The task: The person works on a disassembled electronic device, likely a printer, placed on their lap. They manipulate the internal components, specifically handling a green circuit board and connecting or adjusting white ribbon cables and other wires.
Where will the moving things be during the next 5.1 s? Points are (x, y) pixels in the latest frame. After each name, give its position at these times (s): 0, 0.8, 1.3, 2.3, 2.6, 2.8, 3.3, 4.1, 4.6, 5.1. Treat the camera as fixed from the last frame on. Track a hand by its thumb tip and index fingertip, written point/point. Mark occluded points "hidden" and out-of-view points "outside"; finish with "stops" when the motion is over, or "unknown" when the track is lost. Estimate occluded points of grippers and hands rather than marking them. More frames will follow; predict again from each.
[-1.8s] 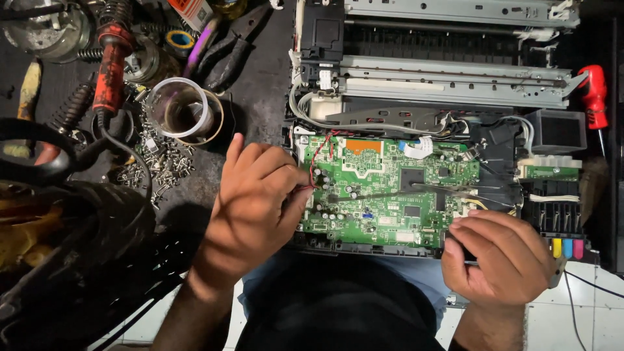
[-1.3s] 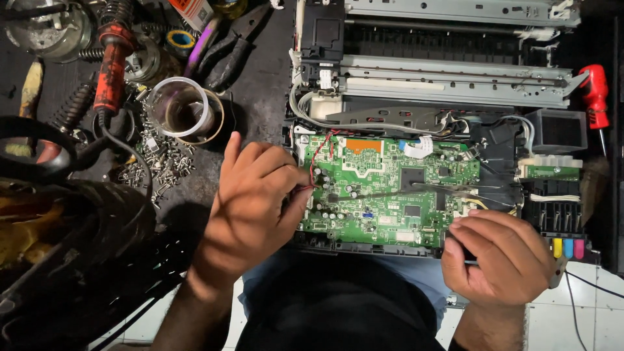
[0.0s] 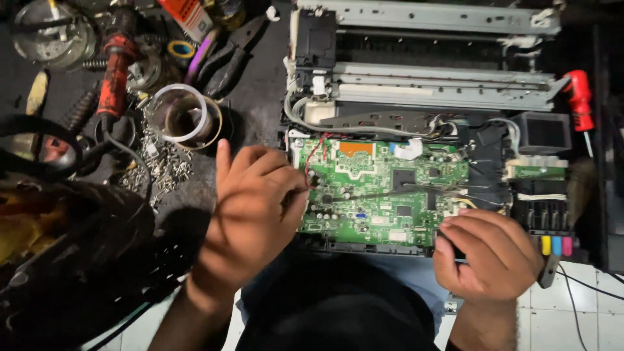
left hand: (311, 193)/(305, 189) (314, 183)/(310, 175) (309, 181)/(307, 176) (308, 181)/(304, 176) (309, 184)/(304, 179) (306, 181)/(301, 184) (308, 181)/(303, 182) (310, 182)/(302, 180) (310, 179)/(295, 197) (301, 209)/(295, 191)

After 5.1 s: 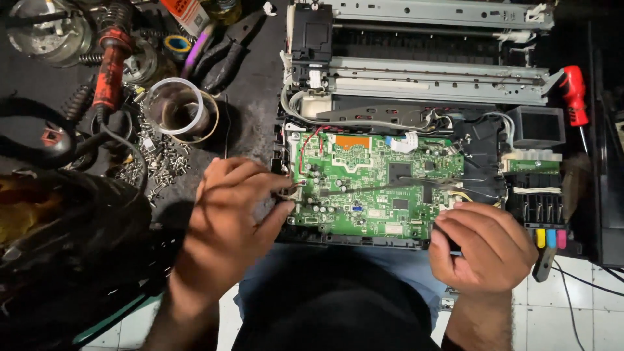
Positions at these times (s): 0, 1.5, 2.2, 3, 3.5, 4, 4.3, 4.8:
left hand: (297, 201)/(291, 183) (292, 196)/(299, 197) (293, 196)/(300, 200) (261, 180)/(261, 196) (285, 196)/(279, 194) (290, 196)/(287, 192) (296, 201)/(291, 196) (299, 202)/(299, 193)
right hand: (441, 221)/(438, 221) (438, 224)/(436, 221) (440, 222)/(436, 221) (441, 222)/(444, 222) (393, 202)/(385, 190) (397, 199)/(392, 194) (511, 187)/(505, 165) (495, 175)/(489, 172)

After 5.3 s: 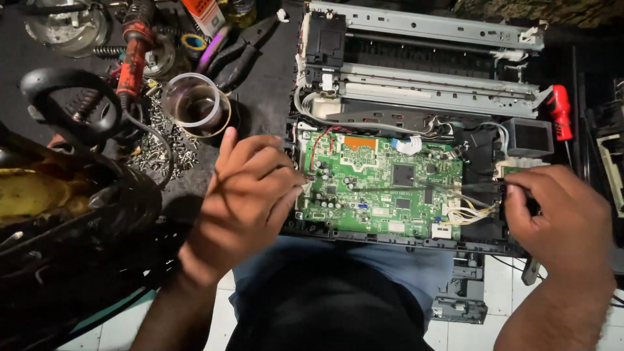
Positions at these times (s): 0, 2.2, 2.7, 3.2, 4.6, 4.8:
translucent grey plastic strip: (414, 187) hidden hidden hidden outside outside
left hand: (300, 188)/(301, 184) (307, 185)/(313, 180) (309, 188)/(312, 190) (291, 190)/(312, 190) (279, 250)/(285, 242) (277, 250)/(282, 240)

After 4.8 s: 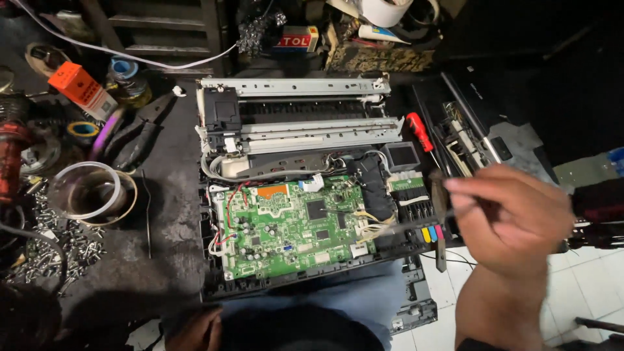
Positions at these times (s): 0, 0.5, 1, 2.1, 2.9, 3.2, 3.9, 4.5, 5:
translucent grey plastic strip: (419, 221) (347, 183) stops
small thin metal spring wire: hidden hidden hidden (342, 205) (485, 256) (404, 297) (386, 285) (407, 293) hidden
left hand: (218, 320)/(222, 306) (222, 314)/(223, 316) (222, 308)/(224, 303) (220, 305)/(220, 312) (222, 313)/(223, 301) (227, 338)/(233, 317) (219, 288)/(202, 278) unknown
right hand: (456, 184)/(451, 184) (408, 183)/(400, 176) (442, 229)/(438, 229) (340, 219)/(342, 213) (475, 254)/(482, 247) (385, 301)/(376, 273) (367, 293)/(367, 278) (390, 313)/(376, 289) (465, 295)/(429, 285)

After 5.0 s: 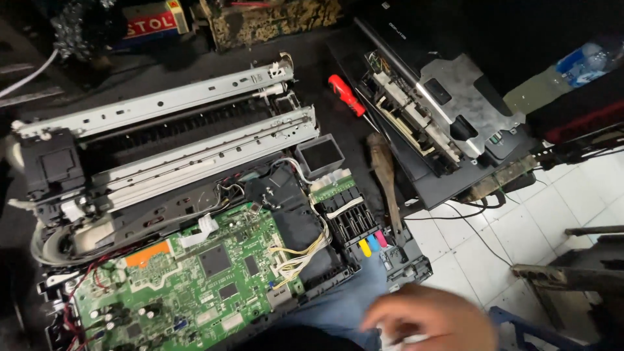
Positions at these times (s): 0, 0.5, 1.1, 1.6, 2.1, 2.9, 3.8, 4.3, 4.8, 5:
white and yellow wire harness: (298, 256) (298, 256) (298, 256) (296, 262) (300, 261) (307, 255) (296, 263) (302, 242) (314, 239) (311, 239)
right hand: (401, 344)/(367, 323) (341, 242)/(328, 242) (310, 239)/(295, 240) (291, 266)/(278, 247) (294, 252)/(286, 253) (303, 267)/(281, 242) (308, 273)/(294, 252) (310, 247)/(312, 246) (321, 237)/(315, 216) (327, 234)/(317, 237)

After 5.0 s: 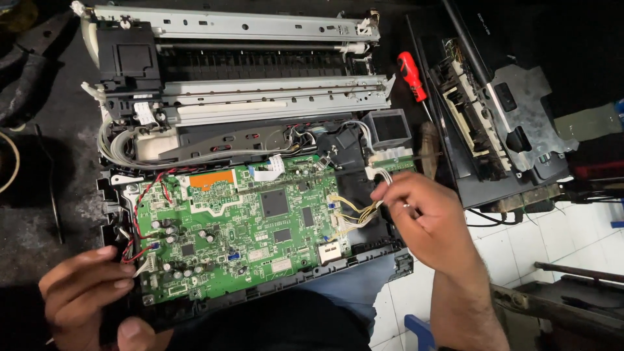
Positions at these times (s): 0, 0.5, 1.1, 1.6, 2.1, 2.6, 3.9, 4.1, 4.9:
white and yellow wire harness: (369, 206) (353, 220) (364, 224) (372, 228) (365, 215) (368, 218) (365, 202) (362, 205) (357, 209)
left hand: (131, 318)/(124, 289) (128, 317)/(123, 286) (129, 317)/(125, 287) (132, 319)/(123, 284) (136, 320)/(131, 287) (319, 307)/(305, 279) (325, 269)/(325, 230) (181, 338)/(179, 335) (116, 311)/(70, 304)
right hand: (394, 204)/(386, 204) (358, 241)/(353, 212) (374, 208)/(380, 214) (373, 231)/(365, 213) (378, 216)/(374, 215) (382, 215)/(376, 214) (373, 220)/(351, 205) (372, 218)/(350, 206) (351, 218)/(347, 206)

